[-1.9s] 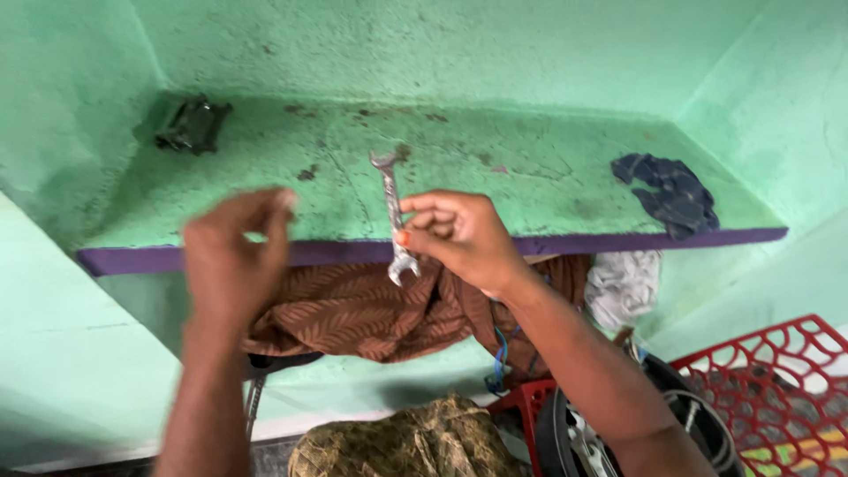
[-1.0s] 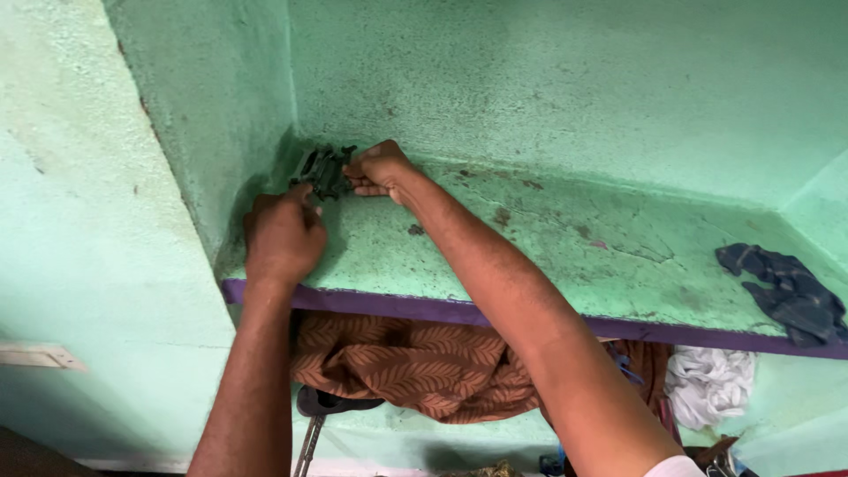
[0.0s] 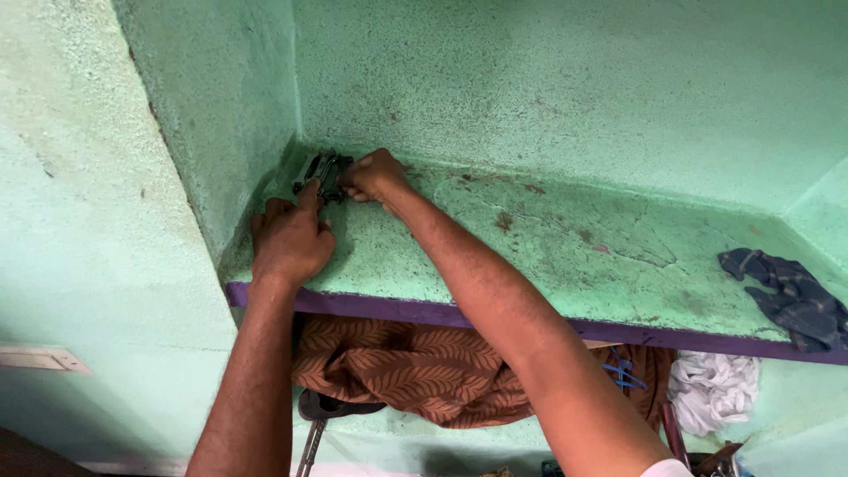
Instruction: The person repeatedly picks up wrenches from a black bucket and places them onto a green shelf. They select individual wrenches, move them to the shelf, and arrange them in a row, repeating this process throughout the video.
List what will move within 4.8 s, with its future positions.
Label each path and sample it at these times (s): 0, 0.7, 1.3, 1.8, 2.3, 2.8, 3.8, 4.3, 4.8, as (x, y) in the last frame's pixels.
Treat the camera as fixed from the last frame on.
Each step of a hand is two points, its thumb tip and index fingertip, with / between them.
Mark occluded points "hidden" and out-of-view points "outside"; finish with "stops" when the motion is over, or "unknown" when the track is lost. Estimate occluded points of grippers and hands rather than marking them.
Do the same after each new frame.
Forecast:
left hand: (324, 229)/(312, 182) (326, 226)/(316, 187) (322, 223)/(314, 189) (317, 225)/(311, 192) (304, 199)/(300, 193) (323, 225)/(316, 222) (604, 474)/(614, 454) (623, 470)/(620, 476) (653, 470)/outside
right hand: (340, 179)/(346, 180) (337, 184)/(343, 182) (334, 187)/(341, 185) (335, 184)/(341, 184) (364, 199)/(366, 195) (412, 330)/(417, 280) outside outside outside

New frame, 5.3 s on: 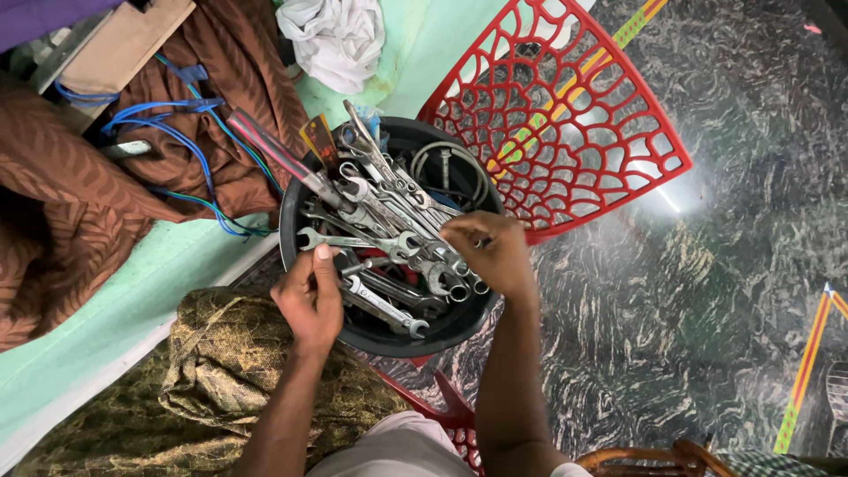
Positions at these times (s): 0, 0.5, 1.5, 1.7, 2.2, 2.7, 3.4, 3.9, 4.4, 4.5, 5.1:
dark steel open-end wrench: hidden hidden hidden hidden hidden (436, 214) (472, 182) (390, 217) (281, 233) (258, 241) (35, 268)
left hand: (322, 249)/(335, 251) (299, 257)/(327, 253) (305, 254)/(331, 252) (313, 250)/(334, 253) (320, 249)/(334, 255) (323, 249)/(335, 254) (332, 246)/(338, 249) (385, 287)/(369, 251) (299, 310)/(276, 273) (281, 321)/(258, 284) (82, 436)/(2, 413)
right hand: (444, 235)/(445, 228) (418, 283)/(417, 276) (411, 263)/(414, 251) (419, 262)/(421, 250) (448, 257)/(446, 253) (428, 213)/(427, 193) (466, 187)/(473, 178) (408, 186)/(408, 171) (292, 263)/(281, 223) (276, 279)/(259, 232) (101, 301)/(70, 244)

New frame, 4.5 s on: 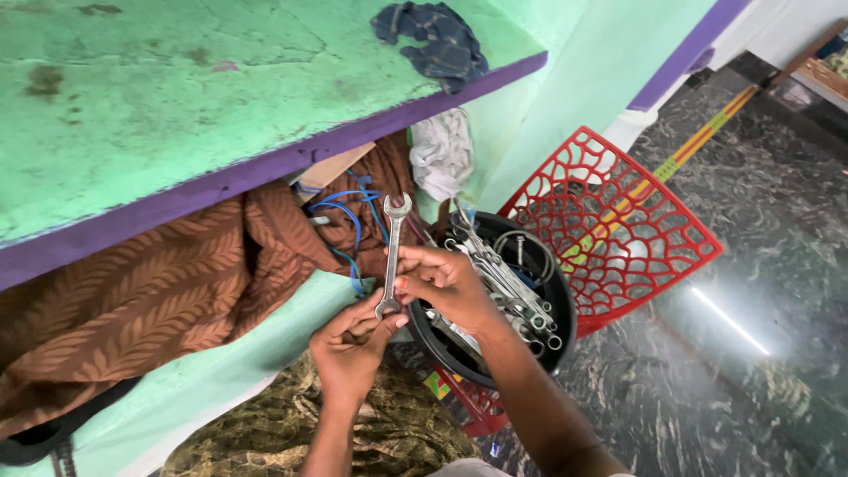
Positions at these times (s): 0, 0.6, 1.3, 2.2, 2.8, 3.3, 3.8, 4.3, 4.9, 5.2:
dark steel open-end wrench: (394, 256) (292, 250) outside outside outside outside outside stops
left hand: (396, 319)/(384, 290) (308, 345)/(273, 323) outside outside outside outside outside outside outside outside
right hand: (401, 283)/(391, 253) (325, 270)/(310, 239) outside outside outside outside outside outside outside outside

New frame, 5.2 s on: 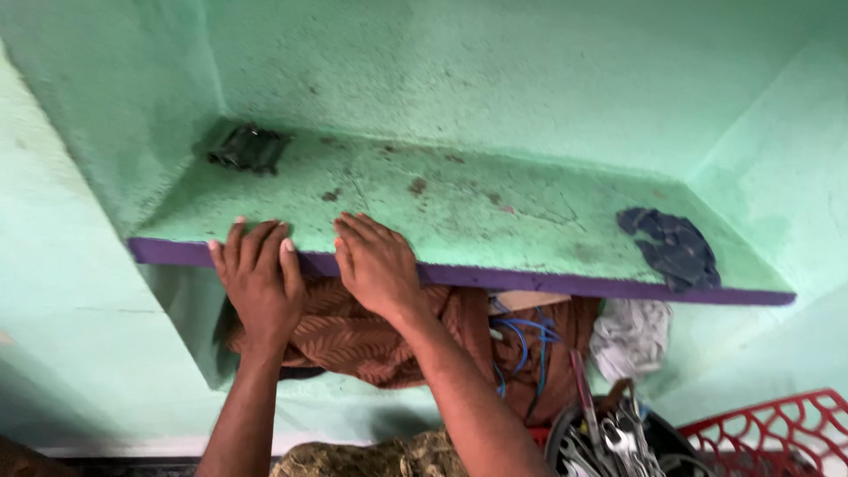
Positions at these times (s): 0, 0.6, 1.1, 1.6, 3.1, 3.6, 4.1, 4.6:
bright silver open-end wrench: hidden outside outside outside outside outside (658, 471) (615, 402)
left hand: (289, 247)/(285, 229) (466, 400)/(467, 369) (576, 461)/(586, 445) outside outside outside outside (572, 459)/(576, 422)
right hand: (338, 244)/(339, 223) (472, 413)/(480, 379) outside outside outside outside outside/(663, 464) (611, 427)/(619, 392)

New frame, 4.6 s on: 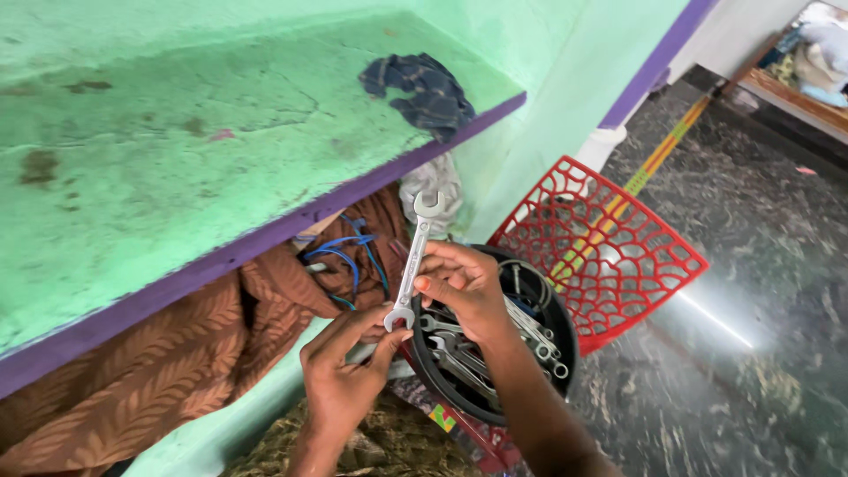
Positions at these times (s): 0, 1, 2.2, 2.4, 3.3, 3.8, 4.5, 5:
bright silver open-end wrench: (413, 261) outside outside outside outside outside outside outside
left hand: (403, 334)/(389, 302) outside outside outside outside outside outside outside
right hand: (421, 282)/(417, 246) (1, 206)/outside outside outside outside outside outside outside

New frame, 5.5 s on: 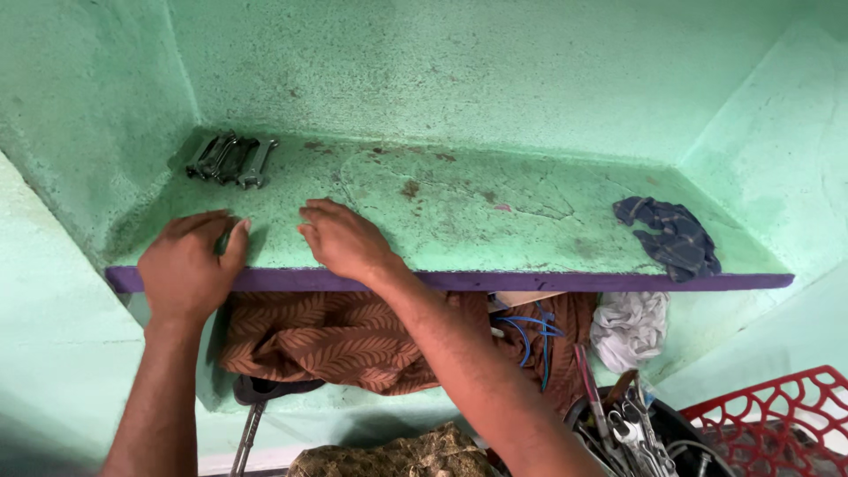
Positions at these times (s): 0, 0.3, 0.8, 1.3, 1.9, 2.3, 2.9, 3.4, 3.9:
left hand: (241, 223)/(230, 220) (245, 256)/(243, 243) (472, 370)/(471, 333) (610, 432)/(616, 409) (612, 425)/(620, 417) (603, 413)/(611, 411) (593, 404)/(610, 410) (575, 398)/(611, 415) (585, 404)/(613, 418)
right hand: (302, 226)/(305, 211) (304, 251)/(308, 230) (459, 385)/(472, 342) outside/(728, 466) outside outside outside outside outside

